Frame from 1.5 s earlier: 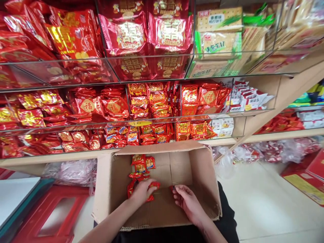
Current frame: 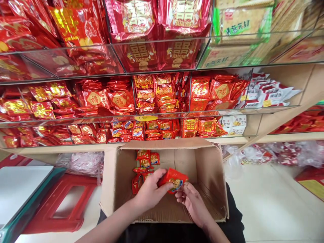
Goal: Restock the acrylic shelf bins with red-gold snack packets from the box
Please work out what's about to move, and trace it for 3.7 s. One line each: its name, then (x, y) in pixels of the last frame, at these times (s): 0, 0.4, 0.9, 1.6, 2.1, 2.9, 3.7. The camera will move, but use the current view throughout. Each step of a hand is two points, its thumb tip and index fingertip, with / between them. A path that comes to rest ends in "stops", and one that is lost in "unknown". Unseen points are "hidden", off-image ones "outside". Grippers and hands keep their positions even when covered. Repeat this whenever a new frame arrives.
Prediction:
red-gold snack packet: (174, 180) (170, 134) (170, 133) (169, 133) stops
red-gold snack packet: hidden (151, 190) (151, 190) (151, 190) (151, 190) (174, 187) (163, 194)
left hand: (172, 184)/(172, 176) (168, 138)/(170, 132) (169, 132)/(168, 130) (166, 133)/(167, 127) (143, 181)/(149, 168) (166, 190)/(170, 176) (167, 184)/(170, 188)
right hand: (184, 187)/(181, 186) (183, 184)/(181, 185) (183, 182)/(183, 184) (183, 182)/(182, 184) (181, 184)/(181, 186) (182, 181)/(180, 178) (171, 203)/(167, 200)

